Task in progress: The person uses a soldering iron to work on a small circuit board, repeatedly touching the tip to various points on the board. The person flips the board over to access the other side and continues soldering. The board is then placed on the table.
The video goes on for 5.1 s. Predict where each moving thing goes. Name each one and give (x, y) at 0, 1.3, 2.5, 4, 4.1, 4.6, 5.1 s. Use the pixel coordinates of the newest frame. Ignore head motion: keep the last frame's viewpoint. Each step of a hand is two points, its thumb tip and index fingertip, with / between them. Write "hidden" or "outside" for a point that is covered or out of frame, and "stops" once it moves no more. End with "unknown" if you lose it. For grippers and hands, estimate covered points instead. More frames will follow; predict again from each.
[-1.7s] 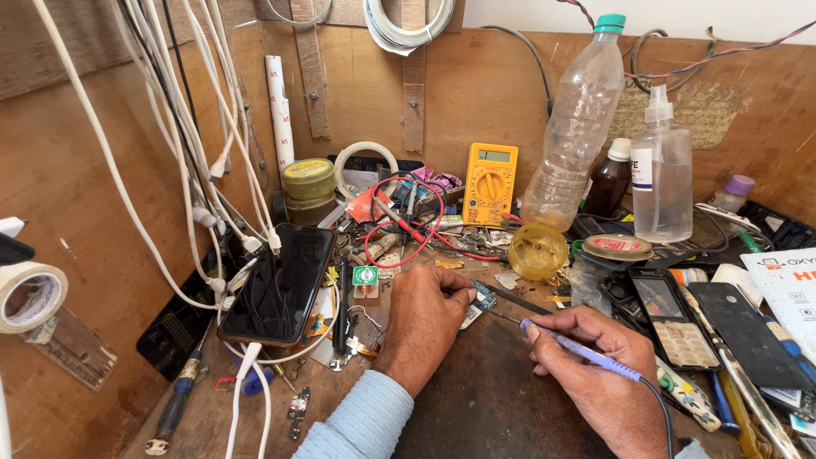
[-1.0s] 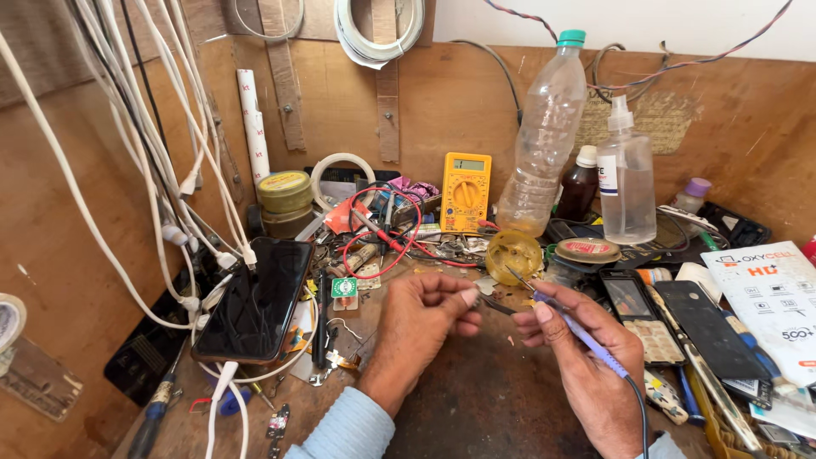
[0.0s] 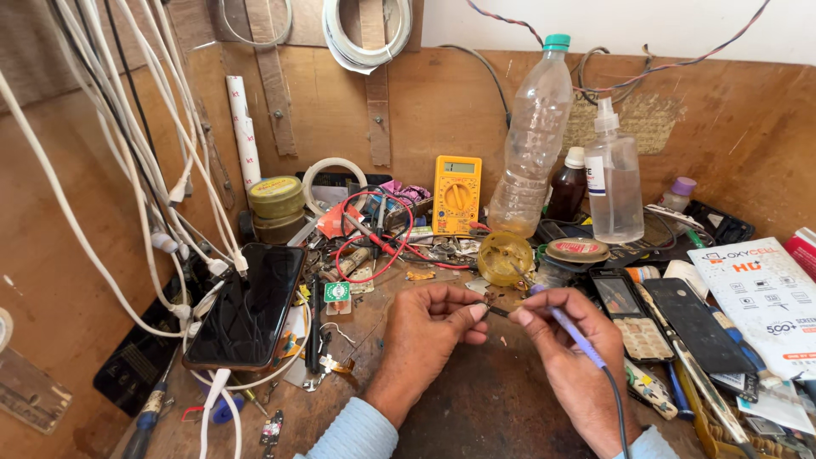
purple soldering iron: (570, 329) (569, 331) (560, 330) (566, 337) (566, 337) (556, 333) (555, 349)
left hand: (482, 307)/(481, 301) (485, 313)/(468, 286) (445, 294)/(441, 283) (441, 301)/(442, 291) stops
right hand: (522, 317)/(527, 307) (517, 320)/(525, 310) (513, 321)/(522, 305) (535, 301)/(514, 299) (534, 301)/(514, 301) (521, 317)/(521, 301) (512, 341)/(512, 337)

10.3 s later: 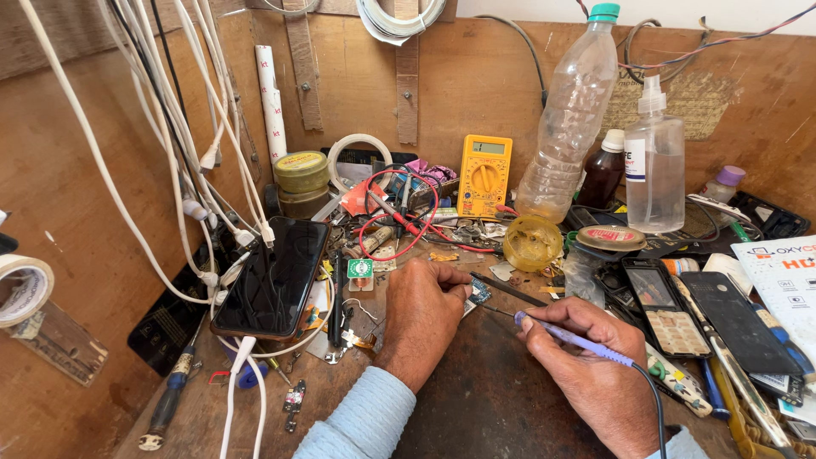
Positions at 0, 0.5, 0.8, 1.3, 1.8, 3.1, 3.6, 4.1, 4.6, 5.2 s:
purple soldering iron: (571, 338) (572, 337) (571, 338) (572, 337) (572, 337) (587, 329) (585, 335) (572, 339) stops
right hand: (527, 329)/(528, 325) (527, 327)/(528, 324) (526, 328)/(527, 325) (525, 328)/(526, 323) (525, 328)/(526, 322) (550, 310)/(545, 293) (542, 317)/(540, 311) (521, 325)/(525, 325) stops

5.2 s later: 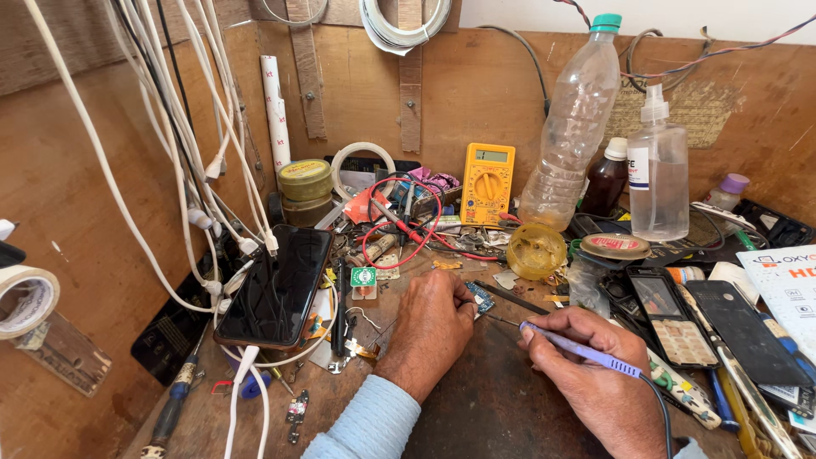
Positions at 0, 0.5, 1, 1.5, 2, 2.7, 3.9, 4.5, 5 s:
purple soldering iron: (575, 347) (574, 346) (574, 347) (576, 348) (575, 347) (576, 347) (575, 347) (575, 348) (597, 341)
right hand: (527, 334)/(529, 329) (529, 339)/(530, 330) (529, 339)/(530, 329) (530, 339)/(532, 330) (530, 341)/(531, 330) (531, 338)/(531, 331) (529, 339)/(530, 331) (529, 341)/(530, 332) (552, 322)/(550, 315)

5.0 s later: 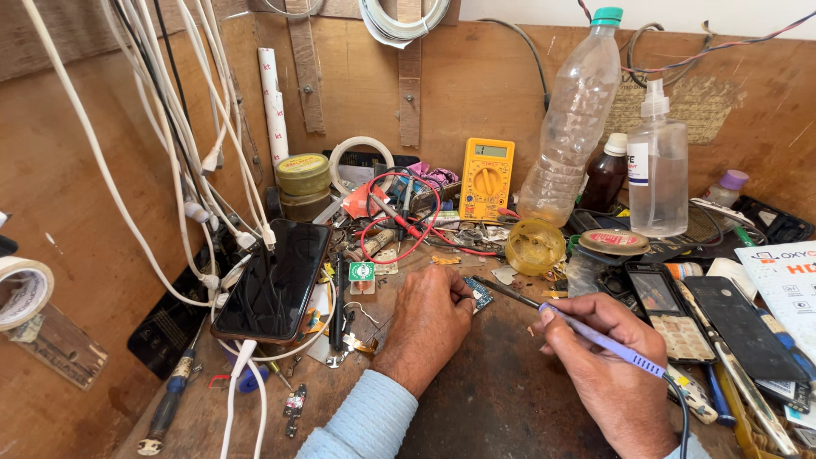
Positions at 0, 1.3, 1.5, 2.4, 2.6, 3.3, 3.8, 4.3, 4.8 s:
purple soldering iron: (595, 337) (574, 342) (576, 343) (595, 335) (591, 335) (584, 339) (574, 345) stops
right hand: (550, 318)/(548, 311) (529, 336)/(530, 326) (529, 335)/(530, 325) (550, 315)/(548, 306) (547, 315)/(546, 307) (540, 319)/(543, 309) (525, 325)/(530, 326) (524, 329)/(529, 327) (527, 335)/(527, 324)

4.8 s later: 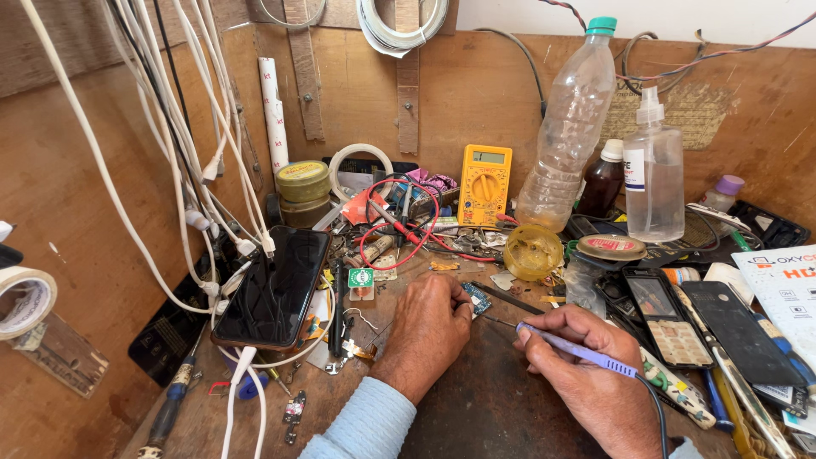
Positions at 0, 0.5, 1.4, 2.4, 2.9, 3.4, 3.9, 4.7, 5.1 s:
right hand: (526, 340)/(526, 329) (529, 340)/(529, 329) (530, 339)/(528, 330) (530, 338)/(528, 327) (530, 338)/(528, 330) (530, 337)/(528, 330) (538, 326)/(538, 319) stops

